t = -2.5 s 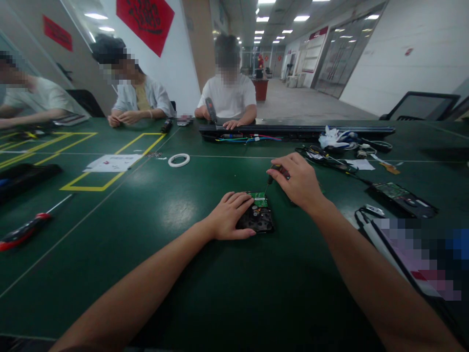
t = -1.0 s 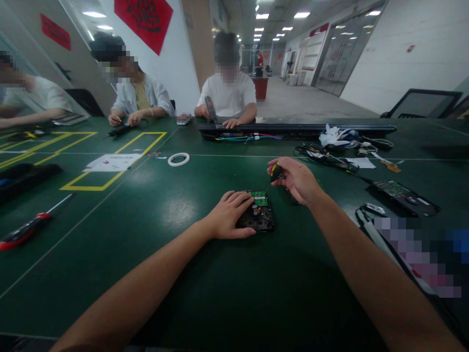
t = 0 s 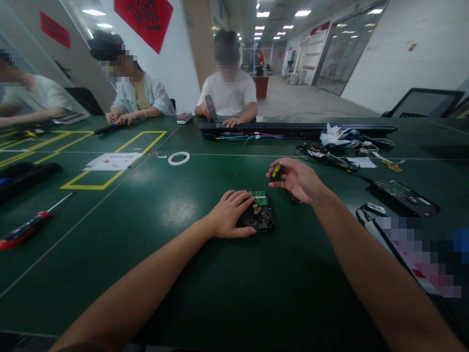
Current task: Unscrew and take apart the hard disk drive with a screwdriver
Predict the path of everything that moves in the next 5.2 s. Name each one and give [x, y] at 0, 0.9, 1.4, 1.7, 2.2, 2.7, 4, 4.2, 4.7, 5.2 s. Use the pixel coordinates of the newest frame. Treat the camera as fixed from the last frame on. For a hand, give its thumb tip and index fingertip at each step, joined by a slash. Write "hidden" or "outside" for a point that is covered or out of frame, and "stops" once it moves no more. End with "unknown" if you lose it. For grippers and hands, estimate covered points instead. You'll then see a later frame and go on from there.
right hand: [281, 161]/[276, 164] [278, 163]/[272, 167] [275, 165]/[271, 169] [272, 167]/[271, 169] [279, 160]/[273, 162] [278, 162]/[272, 165] [279, 160]/[273, 163] [276, 162]/[271, 163] stops

